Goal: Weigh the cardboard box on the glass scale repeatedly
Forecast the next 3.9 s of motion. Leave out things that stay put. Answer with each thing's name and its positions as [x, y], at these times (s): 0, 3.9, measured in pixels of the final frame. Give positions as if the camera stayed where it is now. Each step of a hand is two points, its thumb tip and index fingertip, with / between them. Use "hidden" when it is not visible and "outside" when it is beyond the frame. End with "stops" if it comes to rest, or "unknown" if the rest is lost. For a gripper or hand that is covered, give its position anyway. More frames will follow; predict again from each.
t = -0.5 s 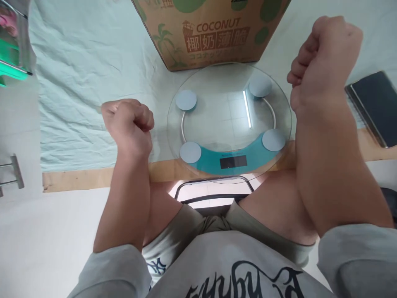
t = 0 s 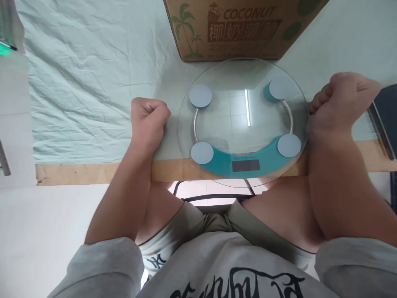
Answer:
left hand: [169, 116]/[147, 125] [162, 160]/[165, 152]
right hand: [327, 83]/[340, 97] [261, 219]/[261, 221]

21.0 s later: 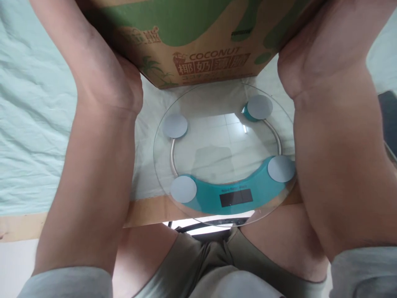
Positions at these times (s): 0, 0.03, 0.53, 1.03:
brown and green cardboard box: hidden hidden [203, 33] [216, 3]

